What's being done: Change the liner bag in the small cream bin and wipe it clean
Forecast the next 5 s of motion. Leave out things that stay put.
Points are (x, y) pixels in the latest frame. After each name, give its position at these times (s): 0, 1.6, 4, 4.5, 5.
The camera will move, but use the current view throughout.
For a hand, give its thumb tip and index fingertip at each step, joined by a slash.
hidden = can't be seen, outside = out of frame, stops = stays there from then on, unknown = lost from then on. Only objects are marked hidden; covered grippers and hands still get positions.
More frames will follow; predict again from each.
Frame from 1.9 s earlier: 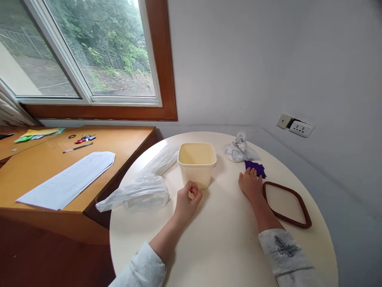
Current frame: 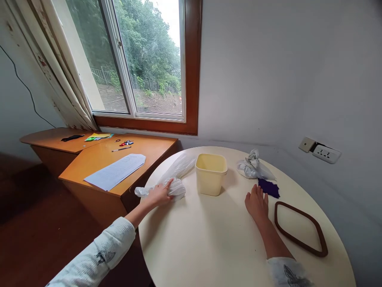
loose white plastic liner bag: (170, 183) (225, 215) (204, 150) (210, 153) (205, 166)
left hand: (173, 197)/(172, 180) (187, 216)/(198, 212) (205, 137)/(206, 141) (197, 141)/(202, 143) unknown
right hand: (251, 194)/(256, 186) (222, 206)/(220, 210) (224, 144)/(222, 138) (228, 151)/(229, 152) (249, 157)/(253, 158)

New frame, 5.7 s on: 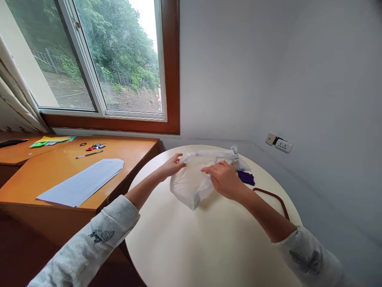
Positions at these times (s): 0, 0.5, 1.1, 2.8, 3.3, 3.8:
small cream bin: (197, 176) (198, 177) (204, 199) (210, 202) (209, 205) (207, 207)
loose white plastic liner bag: (195, 175) (201, 175) (206, 196) (210, 207) (209, 211) (207, 214)
left hand: (187, 164)/(185, 155) (186, 159)/(189, 159) (180, 174)/(184, 173) (198, 204)/(188, 171) unknown
right hand: (215, 175)/(201, 172) (217, 166)/(213, 165) (226, 186)/(223, 181) (225, 167)/(210, 168) unknown

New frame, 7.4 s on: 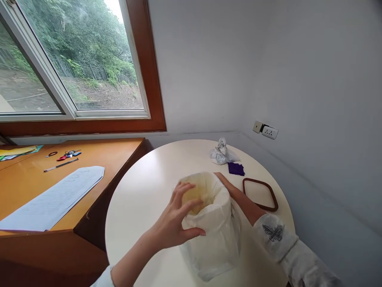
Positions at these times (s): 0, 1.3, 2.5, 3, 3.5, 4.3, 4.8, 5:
small cream bin: hidden (201, 214) (199, 211) (194, 202) (193, 194) (192, 190) stops
loose white plastic liner bag: hidden (199, 218) (199, 212) (197, 212) (196, 203) (194, 199) stops
brown bin rim ring: (260, 195) (260, 195) (260, 195) (260, 195) (259, 194) (233, 140) (193, 147) (192, 146)
left hand: (203, 232)/(201, 205) (198, 230)/(177, 190) (198, 230)/(178, 190) (194, 215)/(169, 185) (193, 207)/(170, 178) (163, 146)/(166, 144) (170, 146)/(177, 149) (169, 147)/(174, 154)

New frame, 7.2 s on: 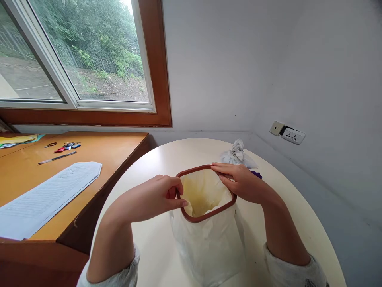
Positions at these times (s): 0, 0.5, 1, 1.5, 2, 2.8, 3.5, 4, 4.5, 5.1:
small cream bin: (205, 209) (205, 209) (203, 208) (202, 206) (201, 206) (201, 207) (194, 203) (195, 196) (194, 181) (204, 205)
loose white plastic liner bag: (208, 227) (208, 227) (206, 227) (204, 225) (204, 225) (203, 226) (191, 224) (187, 209) (189, 190) (198, 225)
brown bin rim ring: (206, 193) (205, 194) (203, 193) (202, 191) (201, 191) (200, 192) (194, 191) (197, 190) (196, 179) (206, 194)
left hand: (189, 201)/(180, 203) (189, 202)/(180, 205) (187, 199)/(187, 178) (183, 190)/(181, 186) (186, 191)/(179, 187) (190, 213)/(186, 181) (174, 185)/(159, 192) (177, 174)/(158, 181) (174, 167)/(157, 178) (174, 169)/(158, 180)
right hand: (221, 176)/(206, 168) (219, 179)/(206, 167) (218, 177)/(205, 166) (217, 174)/(207, 164) (216, 176)/(206, 165) (216, 177)/(207, 164) (220, 176)/(224, 184) (219, 176)/(228, 185) (221, 168)/(230, 175) (226, 179)/(222, 184)

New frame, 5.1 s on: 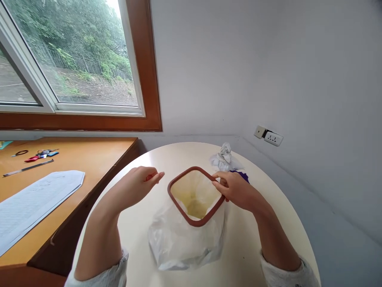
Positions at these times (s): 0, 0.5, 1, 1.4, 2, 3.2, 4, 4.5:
small cream bin: (195, 206) (235, 216) (209, 192) (209, 192) (209, 192) (250, 179) (254, 178) (254, 178)
loose white plastic liner bag: (189, 225) (226, 237) (201, 209) (201, 209) (201, 209) (242, 184) (247, 185) (247, 185)
brown bin rim ring: (196, 196) (238, 203) (210, 176) (210, 176) (210, 176) (255, 167) (262, 167) (262, 167)
purple cloth: (242, 176) (242, 176) (239, 178) (247, 196) (265, 227) (265, 227) (266, 226) (265, 222)
left hand: (165, 174)/(150, 186) (177, 195)/(179, 173) (195, 216)/(204, 185) (194, 216)/(202, 185) (188, 212)/(194, 181) (185, 210)/(191, 179) (188, 211)/(195, 181) (189, 213)/(196, 182)
right hand: (215, 181)/(211, 186) (256, 193)/(251, 193) (244, 175)/(238, 170) (259, 207)/(250, 202) (209, 214)/(208, 191) (263, 185)/(264, 176) (272, 221)/(264, 214) (275, 215)/(268, 212)

